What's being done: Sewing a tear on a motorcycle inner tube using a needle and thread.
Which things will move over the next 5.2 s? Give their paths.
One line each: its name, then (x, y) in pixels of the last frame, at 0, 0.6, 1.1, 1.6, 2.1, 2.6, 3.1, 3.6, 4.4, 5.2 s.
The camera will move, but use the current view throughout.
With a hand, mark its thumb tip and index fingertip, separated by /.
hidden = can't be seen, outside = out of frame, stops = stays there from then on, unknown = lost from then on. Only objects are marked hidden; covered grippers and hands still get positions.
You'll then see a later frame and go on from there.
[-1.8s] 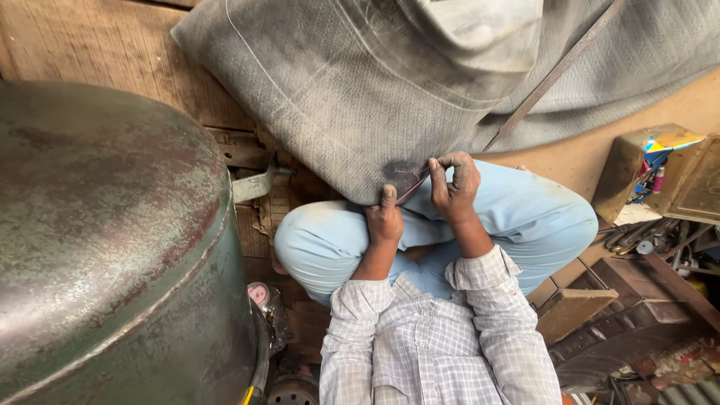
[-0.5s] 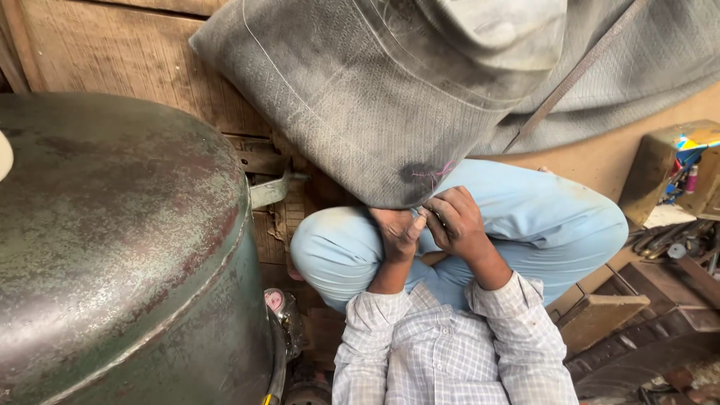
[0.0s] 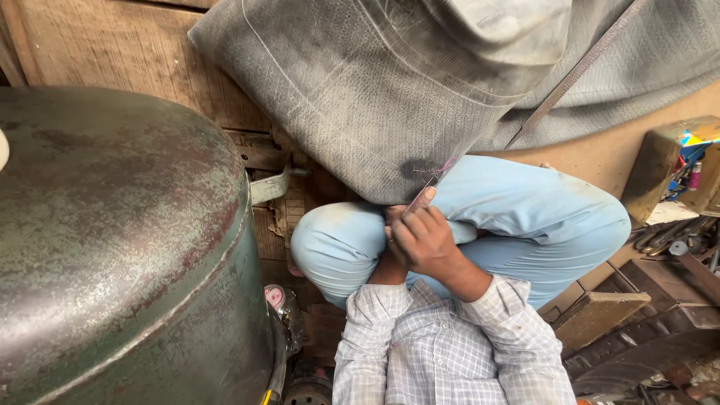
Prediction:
sewing needle with pink thread: (403, 216) (360, 259) (355, 262) (359, 280) (366, 375) hidden hidden hidden (443, 220) (428, 182)
left hand: (419, 215)/(380, 181) (406, 196)/(381, 176) (420, 187)/(404, 175) (407, 186)/(402, 174) (386, 191)/(389, 173) (409, 197)/(405, 190) (414, 209)/(405, 191) (402, 212)/(403, 199) (406, 199)/(406, 185) (395, 184)/(392, 170)
right hand: (387, 230)/(397, 227) (344, 283)/(353, 277) (346, 281)/(356, 275) (353, 289)/(363, 284) (381, 383)/(362, 368) (382, 399)/(355, 390) (359, 404)/(347, 387) outside/(323, 400) (457, 218)/(459, 208) (435, 193)/(433, 187)

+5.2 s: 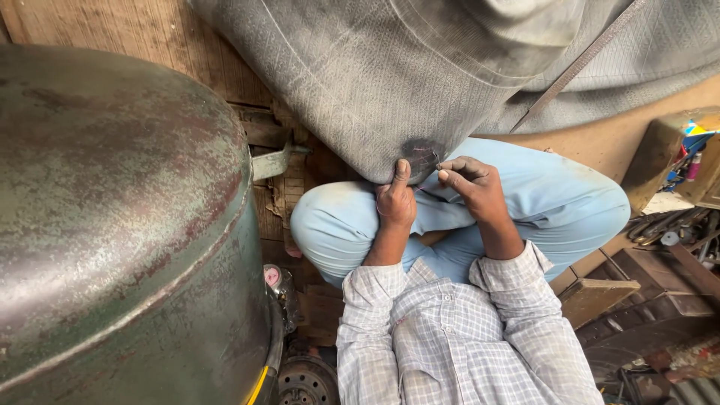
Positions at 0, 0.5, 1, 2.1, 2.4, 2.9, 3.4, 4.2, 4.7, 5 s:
sewing needle with pink thread: (436, 163) (433, 168) (423, 170) (420, 171) (425, 168) (426, 169) (428, 162) (446, 164) (459, 165) (446, 155)
left hand: (402, 164)/(399, 150) (399, 169)/(401, 157) (405, 162)/(416, 163) (403, 164)/(408, 159) (405, 164)/(408, 157) (404, 167)/(409, 158) (406, 166)/(414, 160) (404, 167)/(398, 149) (404, 168)/(396, 149) (404, 167)/(407, 154)
right hand: (444, 175)/(441, 169) (441, 177)/(436, 175) (431, 171)/(430, 166) (430, 171)/(430, 164) (433, 169)/(432, 163) (434, 168)/(431, 170) (434, 161)/(433, 164) (488, 207)/(494, 185) (467, 165)/(465, 160) (455, 154)/(454, 150)

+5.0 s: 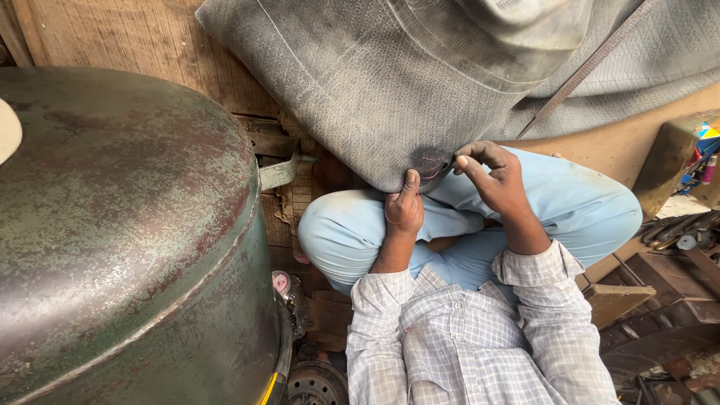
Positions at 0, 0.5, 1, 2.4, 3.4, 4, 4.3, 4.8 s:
sewing needle with pink thread: (452, 161) (444, 157) (446, 156) (449, 155) (534, 132) (637, 107) (702, 106) (712, 73)
grey rubber inner tube: (407, 79) (409, 79) (408, 80) (409, 78) (410, 79) (413, 77) (424, 76) (415, 72)
left hand: (411, 173)/(414, 160) (412, 170)/(418, 157) (411, 172)/(416, 158) (413, 171)/(418, 159) (409, 184)/(406, 161) (433, 178)/(419, 162) (438, 177)/(418, 154) (424, 166)/(418, 151)
right hand: (462, 160)/(460, 156) (447, 155)/(455, 161) (449, 154)/(453, 159) (448, 157)/(455, 156) (542, 131)/(540, 135) (643, 116)/(642, 108) (707, 119)/(706, 111) (715, 77)/(715, 71)

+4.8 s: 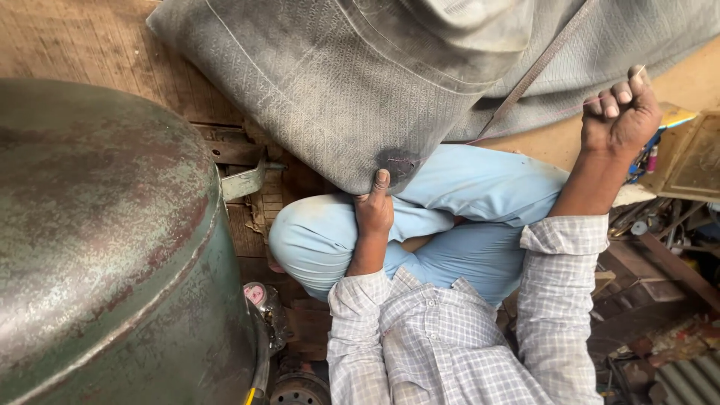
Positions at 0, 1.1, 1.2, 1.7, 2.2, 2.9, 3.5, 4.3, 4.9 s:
sewing needle with pink thread: (638, 71) (466, 265) (462, 291) (408, 225) (416, 173) (410, 164) (405, 145) (407, 131) (400, 126)
grey rubber inner tube: (367, 81) (371, 79) (370, 79) (363, 81) (361, 81) (365, 66) (363, 48) (360, 42) (356, 49)
left hand: (383, 172)/(377, 157) (380, 183)/(372, 159) (376, 186)/(367, 158) (373, 186)/(363, 160) (383, 183)/(381, 168) (384, 176)/(381, 156) (377, 174)/(376, 146) (396, 146)/(389, 132) (391, 152)/(393, 138)
right hand: (641, 75)/(641, 69) (494, 311)/(459, 263) (475, 337)/(457, 295) (427, 244)/(409, 223) (421, 176)/(422, 170) (410, 165)/(413, 163) (406, 152)/(408, 146) (412, 135)/(415, 129) (406, 131)/(404, 123)

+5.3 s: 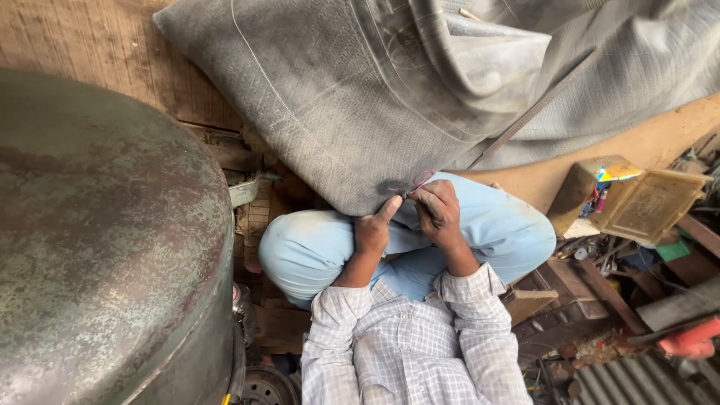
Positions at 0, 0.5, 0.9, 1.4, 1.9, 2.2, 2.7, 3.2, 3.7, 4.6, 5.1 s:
sewing needle with pink thread: (407, 195) (409, 197) (404, 200) (388, 200) (386, 217) (352, 262) (333, 323) (417, 196) (408, 200) (420, 207) (419, 199)
left hand: (398, 200)/(394, 191) (390, 209)/(399, 197) (395, 204)/(394, 198) (369, 209)/(371, 195) (387, 208)/(385, 200) (394, 207)/(381, 194) (392, 206)/(385, 198) (388, 212)/(382, 195) (375, 203)/(369, 184) (381, 234)/(334, 191) (386, 239)/(330, 191)
right hand: (411, 198)/(413, 192) (413, 200)/(417, 194) (408, 202)/(411, 198) (394, 208)/(393, 196) (390, 220)/(392, 217) (345, 282)/(342, 271) (332, 348)/(327, 341) (420, 201)/(423, 196) (413, 204)/(416, 200) (428, 209)/(430, 206) (426, 209)/(428, 201)

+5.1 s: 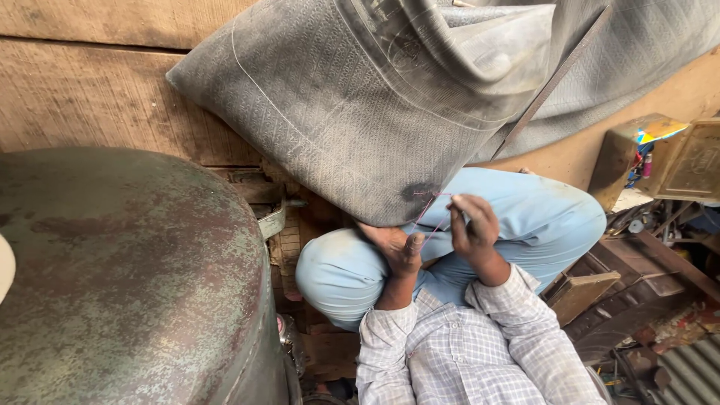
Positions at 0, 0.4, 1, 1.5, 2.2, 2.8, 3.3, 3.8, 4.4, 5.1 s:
left hand: (420, 241)/(356, 204) (413, 237)/(377, 200) (421, 233)/(382, 198) (420, 231)/(378, 197) (417, 233)/(377, 199) (419, 232)/(375, 198) (420, 231)/(379, 197) (419, 232)/(378, 197) (418, 234)/(378, 197) (399, 212)/(397, 195)
right hand: (456, 205)/(457, 197) (479, 205)/(513, 175) (469, 204)/(489, 172) (464, 201)/(466, 181) (445, 194)/(446, 191) (462, 199)/(460, 191) (446, 202)/(444, 199) (455, 202)/(458, 197) (443, 196)/(448, 188) (442, 183)/(445, 184)

